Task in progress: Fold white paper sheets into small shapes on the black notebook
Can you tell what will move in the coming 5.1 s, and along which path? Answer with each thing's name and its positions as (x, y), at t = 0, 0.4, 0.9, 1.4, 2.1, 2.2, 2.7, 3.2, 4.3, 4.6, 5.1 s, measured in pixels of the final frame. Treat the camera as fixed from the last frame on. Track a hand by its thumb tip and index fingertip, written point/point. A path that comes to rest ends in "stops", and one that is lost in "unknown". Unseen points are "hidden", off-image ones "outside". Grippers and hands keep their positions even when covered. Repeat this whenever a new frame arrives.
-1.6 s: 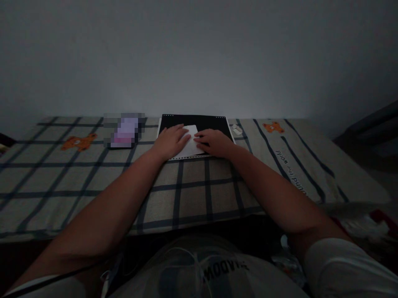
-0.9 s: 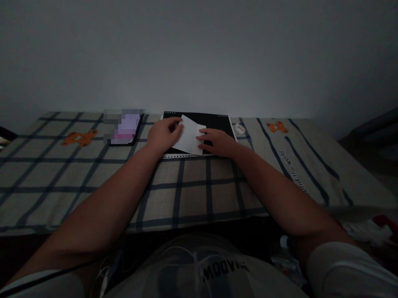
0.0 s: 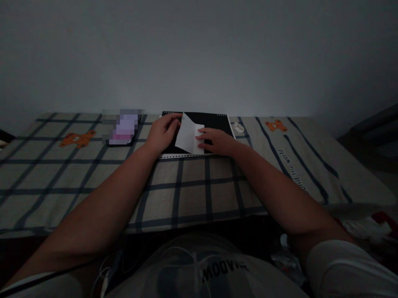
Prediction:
left hand: (179, 121)/(183, 116) (187, 129)/(194, 120) (187, 128)/(194, 117) (189, 133)/(195, 124) (192, 142)/(196, 131) (192, 142)/(196, 135) (197, 138)/(193, 131) (196, 146)/(193, 128) (197, 138)/(194, 128) (196, 139)/(194, 127) (195, 141)/(196, 129)

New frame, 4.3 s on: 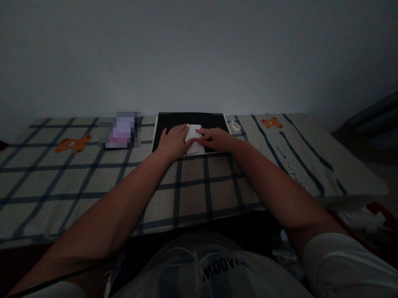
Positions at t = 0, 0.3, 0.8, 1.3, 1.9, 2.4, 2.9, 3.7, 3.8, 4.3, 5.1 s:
right hand: (199, 143)/(193, 142) (199, 143)/(193, 142) (199, 144)/(193, 143) (200, 144)/(193, 143) (200, 144)/(193, 143) (200, 144)/(193, 142) (199, 144)/(194, 142) (194, 141)/(194, 143) (195, 141)/(193, 143) (193, 150)/(191, 142) (192, 147)/(190, 141)

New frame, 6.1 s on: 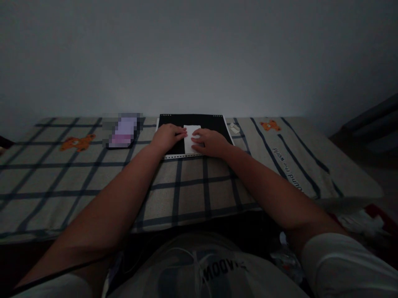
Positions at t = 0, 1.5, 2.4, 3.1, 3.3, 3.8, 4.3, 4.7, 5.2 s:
left hand: (186, 135)/(188, 133) (185, 135)/(187, 135) (186, 135)/(187, 128) (187, 140)/(189, 131) (188, 148)/(188, 130) (189, 154)/(188, 129) (189, 147)/(191, 138) (186, 144)/(189, 133) (185, 144)/(189, 129)

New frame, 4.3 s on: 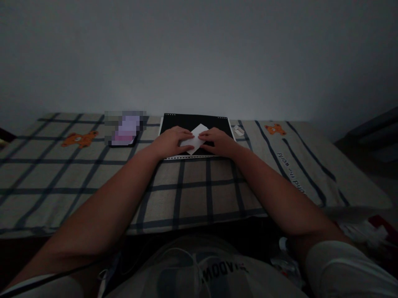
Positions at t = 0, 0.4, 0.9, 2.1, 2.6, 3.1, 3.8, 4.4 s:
left hand: (192, 147)/(194, 138) (189, 144)/(193, 133) (188, 144)/(193, 130) (190, 139)/(194, 137) (189, 139)/(193, 135) (188, 140)/(192, 137) (190, 145)/(193, 131) (191, 148)/(195, 136)
right hand: (201, 146)/(196, 142) (202, 145)/(197, 146) (202, 145)/(194, 138) (201, 145)/(199, 146) (202, 146)/(196, 144) (200, 148)/(194, 142) (208, 151)/(204, 151) (207, 152)/(199, 146)

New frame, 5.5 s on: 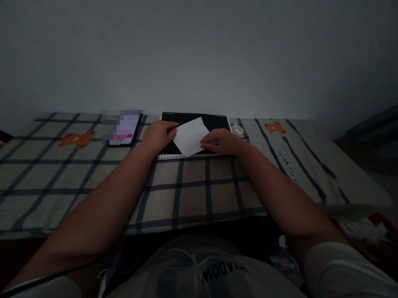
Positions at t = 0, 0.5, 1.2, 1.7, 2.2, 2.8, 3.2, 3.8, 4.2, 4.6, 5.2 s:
left hand: (176, 130)/(179, 126) (185, 136)/(184, 136) (188, 146)/(190, 132) (183, 136)/(190, 131) (186, 139)/(188, 127) (194, 153)/(194, 136) (191, 155)/(192, 138) (186, 137)/(187, 141) (185, 140)/(184, 141) (183, 132)/(180, 133) (194, 140)/(194, 136)
right hand: (201, 147)/(201, 149) (200, 152)/(194, 148) (201, 149)/(197, 136) (201, 148)/(197, 143) (210, 137)/(204, 126) (211, 135)/(207, 134) (204, 147)/(203, 138) (208, 145)/(202, 142) (209, 140)/(209, 144) (209, 133)/(202, 129) (206, 136)/(202, 132)

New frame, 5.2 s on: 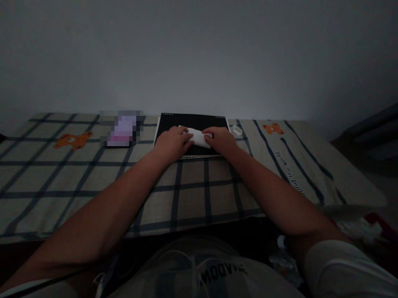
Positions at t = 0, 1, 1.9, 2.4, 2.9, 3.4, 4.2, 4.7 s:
white paper sheet: (197, 138) (191, 141) (195, 142) (193, 141) (193, 141) (194, 141) (194, 146) (198, 145)
left hand: (192, 141)/(192, 137) (189, 143)/(191, 134) (190, 143)/(191, 132) (189, 142)/(189, 130) (188, 140)/(189, 130) (191, 152)/(189, 130) (187, 143)/(192, 144) unknown
right hand: (205, 137)/(201, 133) (199, 145)/(194, 143) (200, 145)/(196, 138) (199, 146)/(193, 139) (200, 146)/(194, 138) (200, 146)/(194, 138) (202, 144)/(199, 144) (200, 142)/(198, 143)

